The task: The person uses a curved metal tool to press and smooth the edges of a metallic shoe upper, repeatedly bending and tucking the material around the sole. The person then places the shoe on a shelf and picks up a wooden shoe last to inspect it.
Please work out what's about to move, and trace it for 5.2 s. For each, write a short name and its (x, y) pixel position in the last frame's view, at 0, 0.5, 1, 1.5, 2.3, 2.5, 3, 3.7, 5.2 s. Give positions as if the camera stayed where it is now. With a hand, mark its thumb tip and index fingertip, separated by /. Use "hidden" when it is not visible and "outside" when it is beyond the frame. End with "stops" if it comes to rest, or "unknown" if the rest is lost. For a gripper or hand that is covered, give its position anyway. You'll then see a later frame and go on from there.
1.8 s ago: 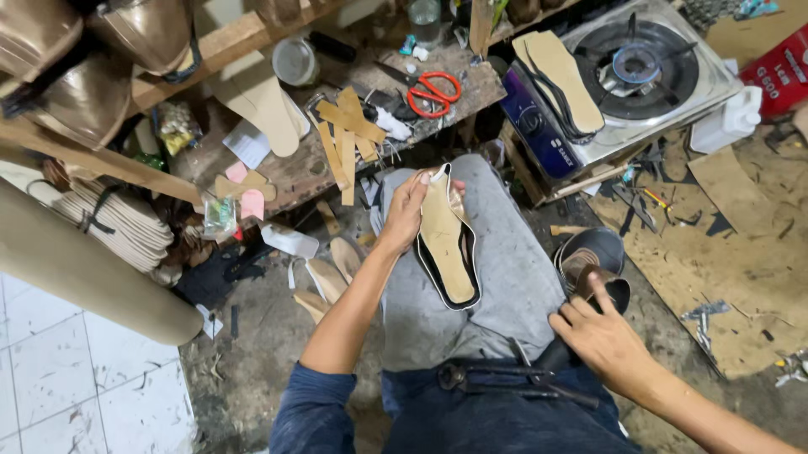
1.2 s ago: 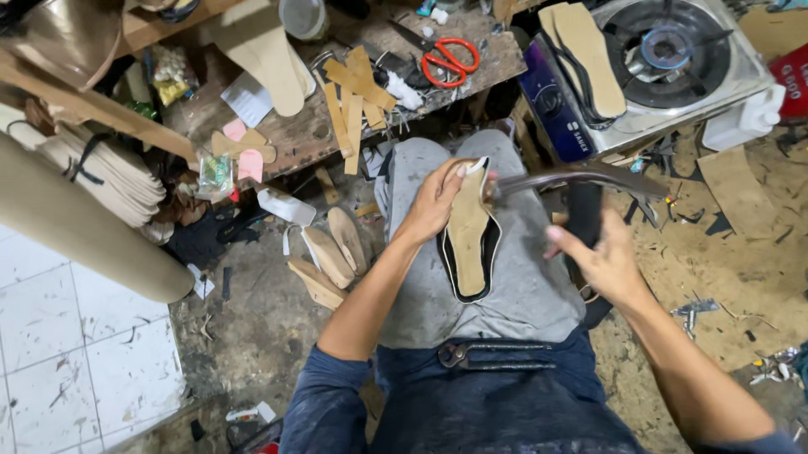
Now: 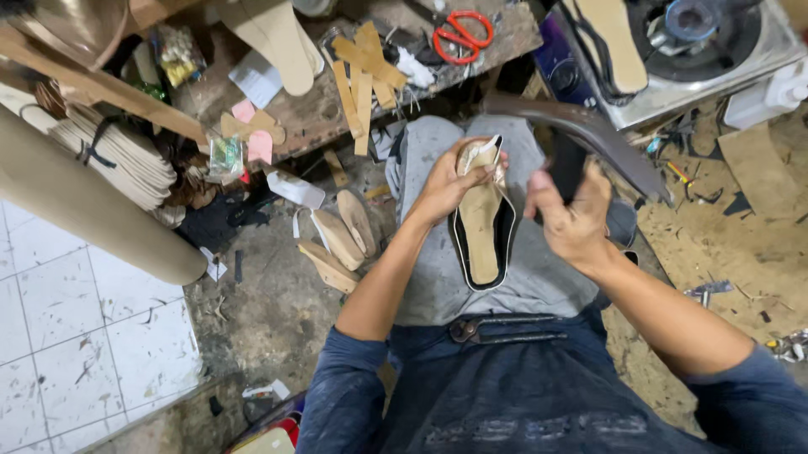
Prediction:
bronze shoe on wooden last: (482, 217) (461, 229) (451, 214) (435, 210) (429, 215) (424, 214) (385, 179) (470, 240) (689, 90)
curved cobbler's hammer with black handle: (571, 149) (497, 180) (514, 204) (494, 194) (483, 167) (500, 54) outside (457, 71) (457, 71)
left hand: (487, 171)/(491, 144) (467, 184)/(472, 149) (402, 127)/(465, 132) (385, 122)/(447, 128) (431, 165)/(437, 131) (432, 178)/(434, 146) (385, 149)/(390, 128) (403, 215)/(420, 172) (444, 284)/(462, 267)
right hand: (532, 162)/(535, 160) (490, 211)/(507, 185) (476, 208)/(487, 194) (464, 206)/(470, 188) (445, 177)/(450, 153) (462, 70)/(479, 67) outside (502, 274)/(480, 243) (691, 77)/(721, 47)

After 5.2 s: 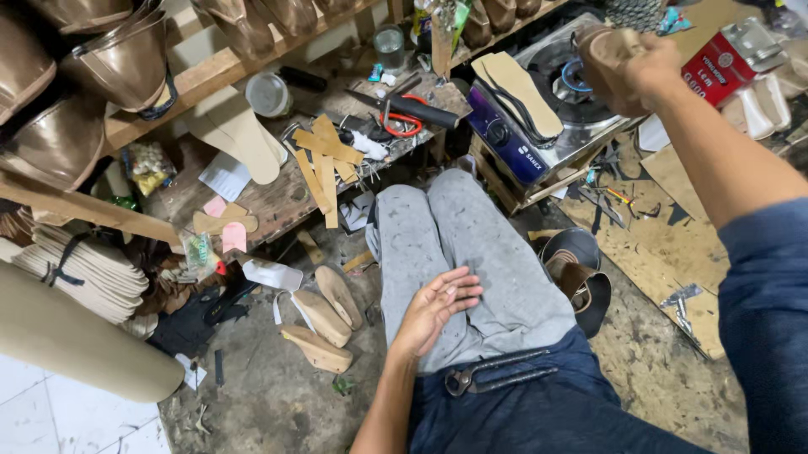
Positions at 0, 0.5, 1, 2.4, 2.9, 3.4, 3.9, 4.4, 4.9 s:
bronze shoe on wooden last: (612, 69) (463, 194) (383, 164) (369, 189) (350, 188) (378, 193) (387, 206) (397, 195) (393, 198)
black metal pincers: (497, 373) (497, 373) (474, 380) (406, 146) (399, 148) (468, 208) (477, 224) (485, 210) (484, 198)
left hand: (453, 288)/(466, 269) (422, 158)/(420, 139) (386, 151)/(362, 130) (351, 179)/(338, 153) (337, 177)/(326, 169) (387, 194)/(369, 159) (395, 212)/(381, 172) (405, 205)/(392, 165) (402, 202)/(385, 167)
right hand: (610, 57)/(624, 32) (507, 188)/(470, 195) (451, 380)/(450, 352) (368, 169)/(382, 146) (355, 172)/(366, 151) (427, 216)/(425, 211) (439, 227)/(422, 230) (443, 204)/(444, 214) (425, 201)/(429, 210)

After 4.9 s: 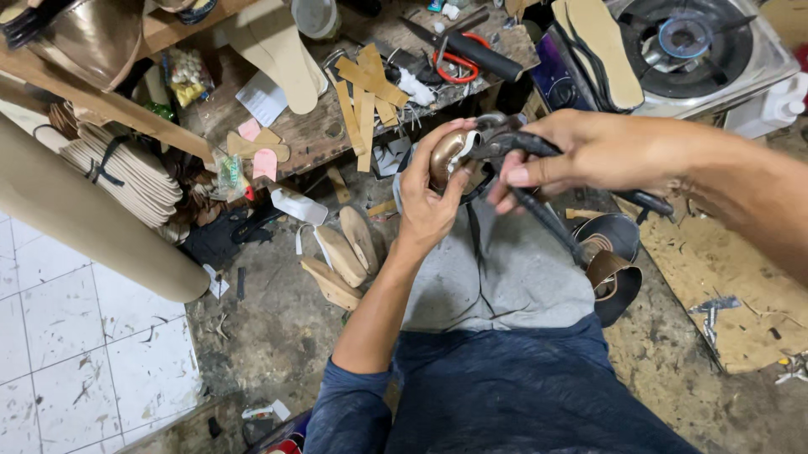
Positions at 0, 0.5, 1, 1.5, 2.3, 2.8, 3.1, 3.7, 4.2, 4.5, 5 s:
bronze shoe on wooden last: (458, 160) (434, 157) (447, 158) (464, 170) (460, 175) (458, 178) (459, 188) (458, 188) (450, 186) (443, 185) (451, 189)
black metal pincers: (540, 170) (467, 161) (478, 156) (484, 155) (476, 158) (474, 175) (481, 178) (473, 200) (499, 157) (463, 170) (468, 210)
left hand: (466, 167)/(459, 123) (443, 162)/(423, 119) (458, 165)/(443, 117) (441, 143)/(459, 108) (440, 162)/(449, 107) (442, 159)/(447, 106) (437, 179)/(442, 121) (440, 174)/(439, 122) (438, 187)/(434, 114) (434, 196)/(434, 124) (430, 195)/(425, 129)
right hand: (504, 174)/(503, 185) (453, 178)/(466, 179) (473, 184)/(484, 164) (520, 186)/(520, 160) (530, 184)/(515, 164) (504, 200)/(499, 182) (499, 206)/(509, 188) (480, 218)/(490, 201) (466, 190)/(481, 161) (451, 182)/(466, 154) (514, 245)/(495, 222)

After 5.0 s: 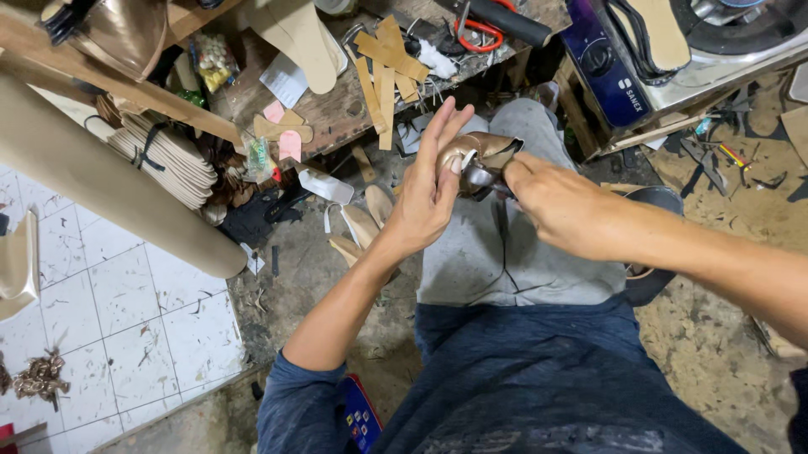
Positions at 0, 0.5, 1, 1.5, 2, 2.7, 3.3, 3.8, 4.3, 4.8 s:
black metal pincers: (492, 180) (477, 178) (472, 186) (481, 181) (474, 190) (473, 201) (486, 207) (488, 197) (484, 194) (475, 200)
left hand: (454, 165)/(449, 99) (443, 157)/(440, 105) (442, 164)/(433, 111) (444, 174)/(434, 113) (446, 177)/(444, 125) (441, 196)/(442, 139) (447, 184)/(439, 130) (446, 185)/(434, 125) (448, 188)/(437, 127) (452, 182)/(448, 130)
right hand: (539, 213)/(520, 191) (499, 195)/(491, 174) (499, 209)/(493, 188) (511, 211)/(502, 190) (514, 216)/(499, 192) (515, 234)/(497, 207) (481, 236)/(482, 229) (480, 222)/(490, 202) (503, 224)/(512, 207) (513, 217)/(504, 200)

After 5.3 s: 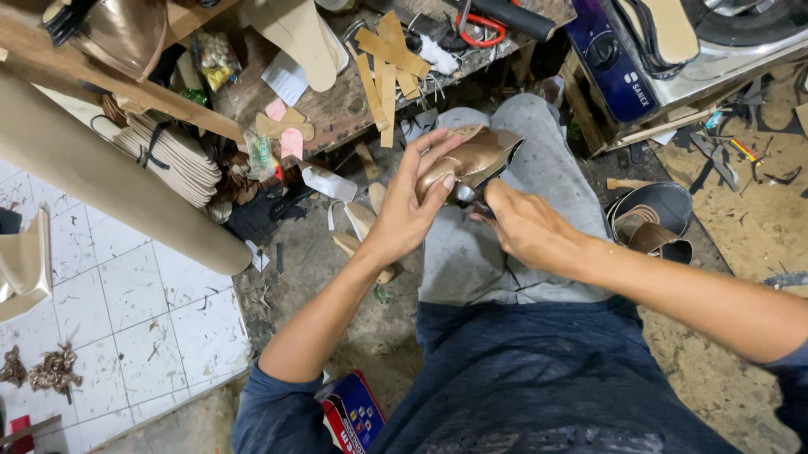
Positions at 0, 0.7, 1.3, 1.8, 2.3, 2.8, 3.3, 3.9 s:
bronze shoe on wooden last: (472, 160) (472, 162) (450, 165) (486, 162) (483, 176) (491, 182) (491, 186) (496, 193)
curved cobbler's hammer with black handle: (506, 15) (506, 15) (506, 15) outside (594, 40) (645, 208) (525, 166) (523, 145)
black metal pincers: (477, 201) (498, 201) (514, 322) (509, 307) stops
left hand: (449, 179)/(443, 128) (446, 188)/(444, 141) (427, 182)/(424, 134) (493, 115)/(486, 106) (448, 87)/(495, 111) (454, 88)/(503, 113) (456, 91)/(504, 115) (453, 100)/(496, 110)
right hand: (490, 218)/(492, 201) (485, 218)/(492, 215) (513, 335)/(489, 316) (501, 20)/outside (584, 104)/(591, 98) (603, 223)/(600, 189) (523, 199)/(542, 193) (520, 177)/(534, 168)

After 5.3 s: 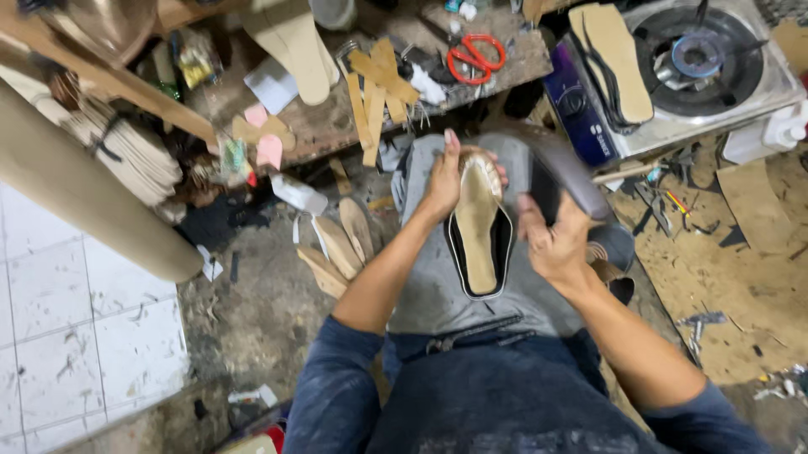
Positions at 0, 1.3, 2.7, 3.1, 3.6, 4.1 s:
bronze shoe on wooden last: (480, 224) (448, 176) (399, 179) (396, 185) (391, 188) (381, 188)
curved cobbler's hammer with black handle: (550, 174) (534, 152) (458, 123) (460, 118) (450, 135) (450, 154)
left hand: (447, 137)/(492, 160) (456, 170)/(447, 137) (386, 170)/(371, 135) (379, 173)/(363, 147) (372, 180)/(357, 154) (365, 181)/(347, 153)
right hand: (526, 189)/(537, 158) (519, 194)/(526, 153) (452, 171)/(454, 142) (458, 172)/(464, 150) (446, 183)/(447, 163) (446, 194)/(450, 181)

